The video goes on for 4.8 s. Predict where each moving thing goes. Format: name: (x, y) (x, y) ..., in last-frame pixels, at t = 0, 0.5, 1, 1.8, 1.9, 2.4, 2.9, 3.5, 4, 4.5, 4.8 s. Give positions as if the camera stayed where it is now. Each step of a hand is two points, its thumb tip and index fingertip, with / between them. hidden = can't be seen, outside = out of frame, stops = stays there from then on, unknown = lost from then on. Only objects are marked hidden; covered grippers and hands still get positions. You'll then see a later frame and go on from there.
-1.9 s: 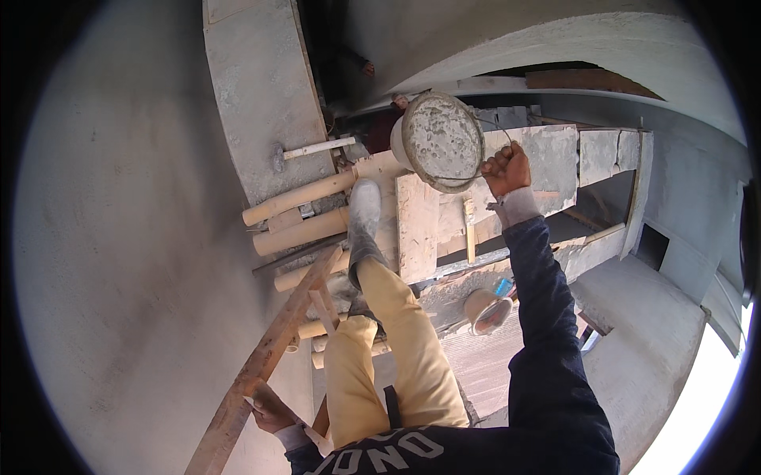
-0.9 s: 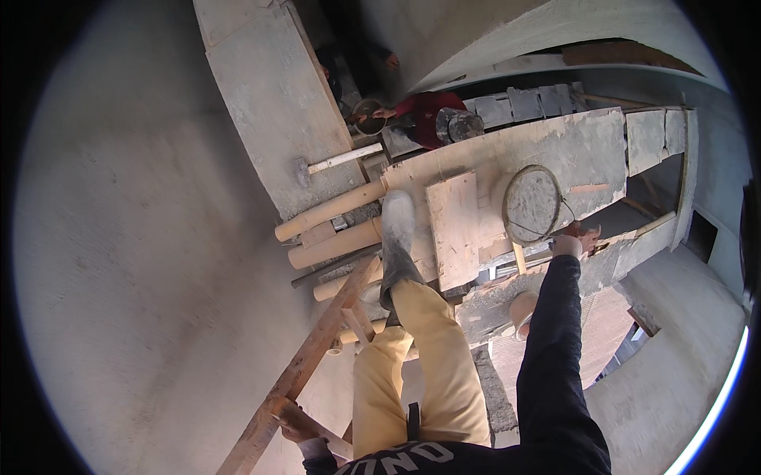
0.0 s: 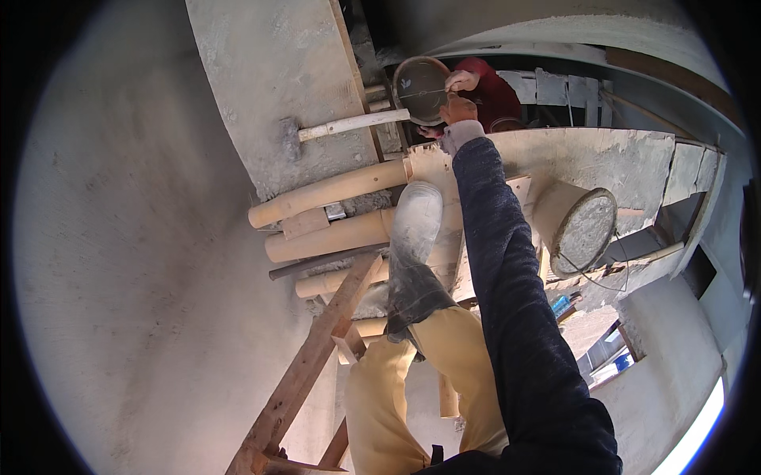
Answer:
orange cement-stained bucket with wire handle: (422, 90) (448, 85) (457, 83) outside hidden hidden hidden hidden hidden hidden hidden
left hand: (280, 449)/(265, 444) (287, 449)/(269, 447) (285, 465)/(282, 445) outside outside outside outside outside outside unknown
right hand: (440, 106)/(449, 105) (494, 79)/(479, 73) (569, 48)/(556, 64) unknown

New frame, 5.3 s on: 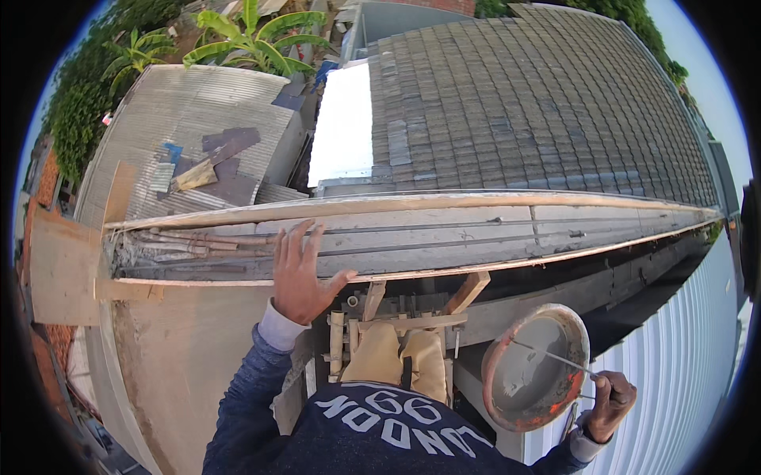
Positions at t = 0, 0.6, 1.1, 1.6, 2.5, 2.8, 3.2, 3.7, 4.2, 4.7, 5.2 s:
orange cement-stained bucket with wire handle: (535, 368) (494, 347) (237, 346) (199, 257) (111, 223) (112, 210) (132, 187) (303, 175) (237, 177) (187, 189) (511, 189)
left hand: (355, 277)/(329, 230) (555, 413)/(536, 383) (254, 327)/(223, 296) (138, 246)/(162, 258) (225, 361)/(210, 355) (359, 404)/(356, 403) (297, 394)/(291, 391) (205, 299)/(192, 288) (205, 281)/(198, 269) (209, 282)/(199, 267) (232, 252)/(207, 245)
right hand: (597, 376)/(594, 382) (679, 343)/(675, 303) (506, 142)/(476, 100) (287, 222)/(289, 220) (100, 204)/(94, 193) (86, 181)/(87, 176) (146, 142)/(137, 142) (365, 130)/(360, 122) (291, 150)/(281, 130) (235, 151)/(233, 136) (584, 201)/(574, 150)

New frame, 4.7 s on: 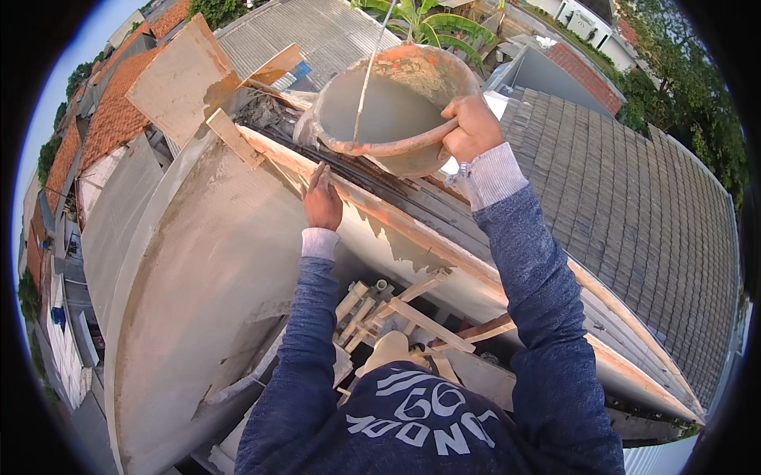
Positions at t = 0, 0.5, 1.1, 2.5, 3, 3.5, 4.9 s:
orange cement-stained bucket with wire handle: (392, 110) (585, 250) (638, 328) (653, 359) (653, 368) (633, 370) outside
left hand: (328, 183)/(327, 168) (362, 175)/(344, 157) (397, 200)/(396, 172) (458, 235)/(456, 209) (450, 230)/(452, 205) (450, 229)/(450, 202) (437, 202)/(441, 184)
right hand: (447, 115)/(450, 105) (622, 281)/(631, 249) (652, 366)/(661, 352) (665, 381)/(674, 372) (658, 396)/(671, 388) (625, 412)/(639, 404) outside

